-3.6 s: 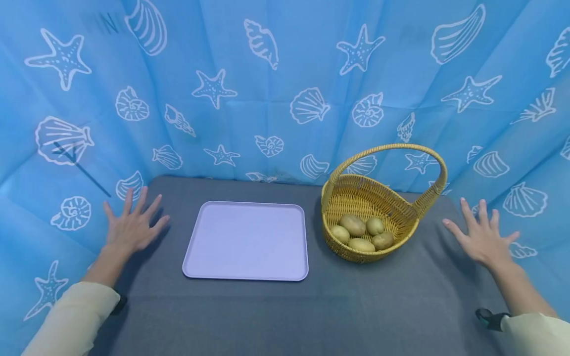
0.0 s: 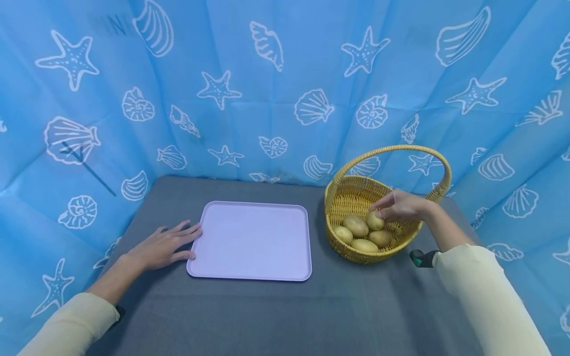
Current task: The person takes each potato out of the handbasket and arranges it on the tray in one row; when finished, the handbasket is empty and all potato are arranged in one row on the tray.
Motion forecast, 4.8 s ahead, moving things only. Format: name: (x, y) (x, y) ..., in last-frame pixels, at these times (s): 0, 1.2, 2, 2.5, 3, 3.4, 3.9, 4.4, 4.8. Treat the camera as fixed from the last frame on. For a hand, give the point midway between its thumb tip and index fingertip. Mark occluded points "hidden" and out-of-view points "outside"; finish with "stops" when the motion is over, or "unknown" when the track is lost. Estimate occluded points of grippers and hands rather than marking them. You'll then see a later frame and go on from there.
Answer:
small round greenish potato: (376, 222) (280, 237) (218, 259) (209, 259) (200, 264) stops
right hand: (378, 214) (288, 231) (223, 253) (212, 253) (204, 261) (206, 260) (257, 259) (344, 232) (378, 223)

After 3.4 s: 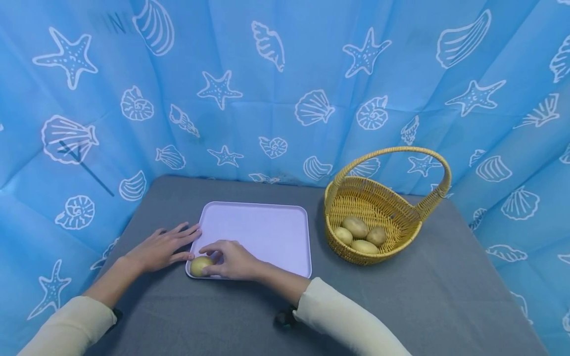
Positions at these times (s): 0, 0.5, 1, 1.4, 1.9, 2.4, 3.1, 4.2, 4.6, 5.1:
oblong brown potato: (376, 236) (376, 236) (376, 236) (376, 236) (376, 236) (376, 236) (378, 234) (319, 236) (283, 248) (247, 261)
right hand: (206, 261) (257, 260) (345, 232) (378, 224) (383, 225) (381, 229) (380, 231) (324, 232) (288, 245) (252, 257)

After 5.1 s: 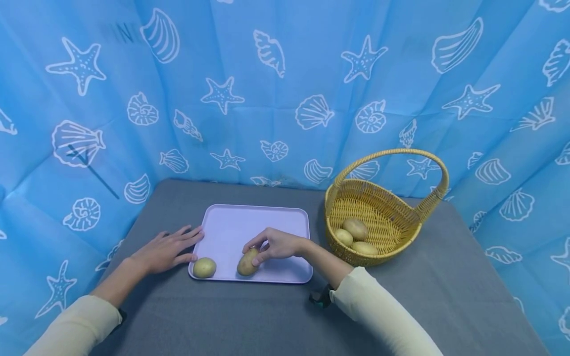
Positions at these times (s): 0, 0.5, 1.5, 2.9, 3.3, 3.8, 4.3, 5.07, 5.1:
oblong brown potato: (248, 262) (228, 264) stops
oval yellow potato: (364, 248) (364, 248) (364, 248) (364, 248) (364, 248) (363, 248) (358, 239) (292, 245) (287, 248)
right hand: (253, 258) (232, 252) (285, 247) (372, 239) (370, 241) (369, 247) (364, 236) (299, 244) (295, 245)

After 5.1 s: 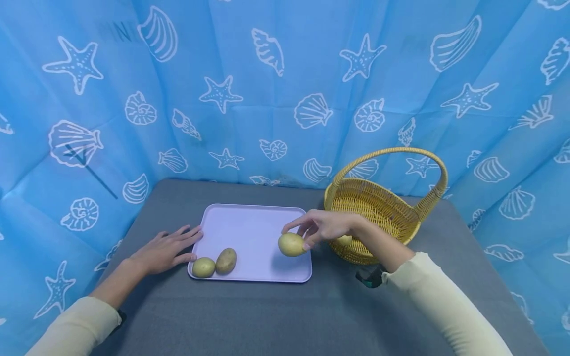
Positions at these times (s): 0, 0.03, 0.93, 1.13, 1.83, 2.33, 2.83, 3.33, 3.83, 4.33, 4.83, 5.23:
oval yellow potato: (291, 244) (287, 247) (243, 267) stops
large tan potato: (353, 225) (353, 225) (353, 225) (353, 225) (353, 225) (353, 225) (353, 225) (352, 225) (351, 224) (357, 224) (337, 230) (299, 246)
right hand: (298, 243) (295, 244) (251, 260) (252, 259) (312, 234) (355, 218) (360, 219) (359, 223) (357, 223) (364, 222) (343, 230) (305, 247)

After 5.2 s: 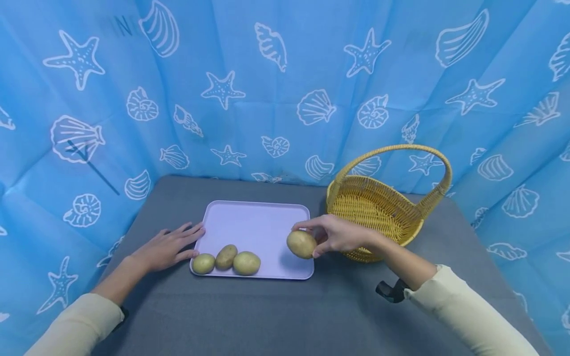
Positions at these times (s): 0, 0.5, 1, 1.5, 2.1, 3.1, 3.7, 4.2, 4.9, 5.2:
large tan potato: (302, 243) (273, 263) stops
small pale yellow potato: (345, 233) (345, 233) (345, 233) (345, 233) (345, 233) (343, 232) (342, 232) (344, 224) (317, 243) (306, 255)
right hand: (307, 244) (280, 262) (279, 262) (288, 258) (343, 234) (349, 231) (349, 229) (347, 221) (322, 241) (309, 252)

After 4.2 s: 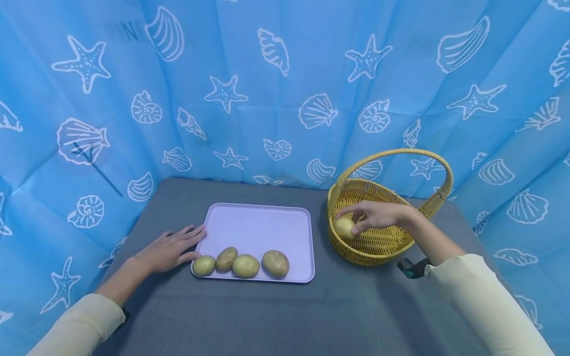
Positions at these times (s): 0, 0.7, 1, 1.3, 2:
small pale yellow potato: (345, 227) (318, 246) (307, 258) (299, 266) (299, 269)
right hand: (348, 225) (323, 244) (310, 256) (304, 265) (309, 263)

